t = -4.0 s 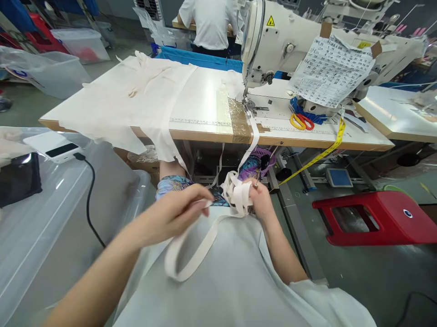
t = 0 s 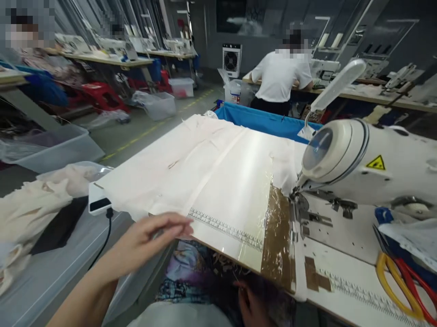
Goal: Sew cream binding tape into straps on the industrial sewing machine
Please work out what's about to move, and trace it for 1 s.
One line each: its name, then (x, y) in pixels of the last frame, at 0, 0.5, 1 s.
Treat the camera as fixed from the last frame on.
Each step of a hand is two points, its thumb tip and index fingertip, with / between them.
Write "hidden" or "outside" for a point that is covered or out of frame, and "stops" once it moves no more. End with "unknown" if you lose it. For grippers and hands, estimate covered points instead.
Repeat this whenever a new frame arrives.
cream binding tape: (300, 277) (297, 253) (297, 253)
sheer cream fabric piece: hidden (173, 180) (193, 165)
left hand: (179, 228)/(192, 226) (168, 176)/(166, 179) (207, 184)/(209, 190)

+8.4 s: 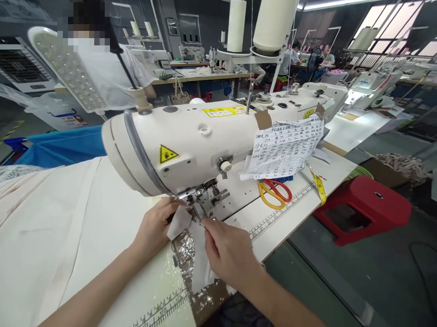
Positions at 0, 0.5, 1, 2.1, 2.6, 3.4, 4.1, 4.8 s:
sheer cream fabric piece: (194, 245) (193, 242) (194, 242) (222, 270) (223, 276) (216, 284) (204, 273) (192, 268)
wooden-handled awl: (210, 223) (209, 220) (209, 219) hidden hidden (241, 274) (221, 257) (203, 262)
left hand: (184, 213)/(188, 210) (185, 209)/(186, 207) (185, 207)/(185, 208) (181, 232)/(196, 215) (181, 226)/(195, 211) (180, 221)/(195, 213) (181, 223)/(194, 212) (186, 223)/(194, 210)

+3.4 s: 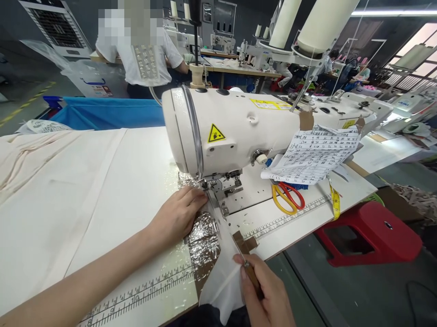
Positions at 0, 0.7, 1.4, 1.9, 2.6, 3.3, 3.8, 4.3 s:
sheer cream fabric piece: (222, 268) (213, 256) (202, 248) (206, 232) (201, 225) stops
wooden-handled awl: (247, 265) (231, 245) (217, 245) (227, 224) (217, 210) stops
left hand: (196, 203)/(209, 199) (196, 205)/(208, 198) (200, 207)/(208, 196) (202, 190)/(200, 196) (203, 191)/(200, 195) (203, 192)/(200, 194) (204, 194)/(202, 193) (203, 192)/(198, 195)
right hand: (244, 268)/(233, 259) (238, 252)/(223, 240) (222, 252)/(207, 239) (225, 233)/(222, 218) (221, 218)/(215, 208) stops

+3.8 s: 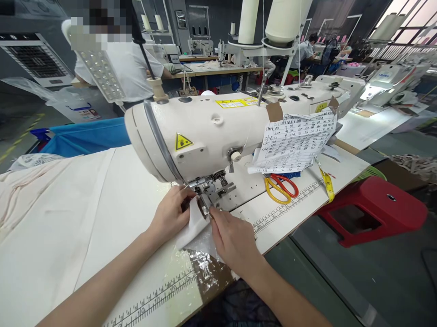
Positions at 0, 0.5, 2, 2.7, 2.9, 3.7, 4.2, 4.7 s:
sheer cream fabric piece: (197, 231) (197, 228) (214, 255) (215, 253) (215, 250) (201, 237) (200, 227) (181, 196)
wooden-handled awl: (210, 212) (211, 210) (233, 262) (225, 246) (223, 245) (212, 229) (217, 238) (239, 229)
left hand: (196, 199)/(195, 198) (195, 198)/(192, 201) (197, 221)/(204, 203) (201, 228)/(205, 206) (203, 230)/(207, 209) (192, 214)/(198, 199) (202, 224)/(205, 207) (202, 227)/(206, 209)
right hand: (215, 220)/(208, 209) (215, 220)/(209, 210) (246, 270)/(227, 254) (236, 253)/(222, 243) (233, 251)/(219, 242) (220, 238)/(209, 228) (226, 246)/(213, 236) (240, 233)/(230, 230)

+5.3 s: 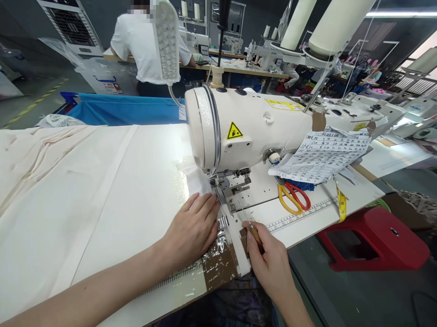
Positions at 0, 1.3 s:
sheer cream fabric piece: (197, 182) (192, 168)
wooden-handled awl: (251, 228) (222, 230)
left hand: (218, 220)/(221, 204) (210, 206)/(215, 195)
right hand: (251, 232)/(241, 227) (219, 225)/(211, 217)

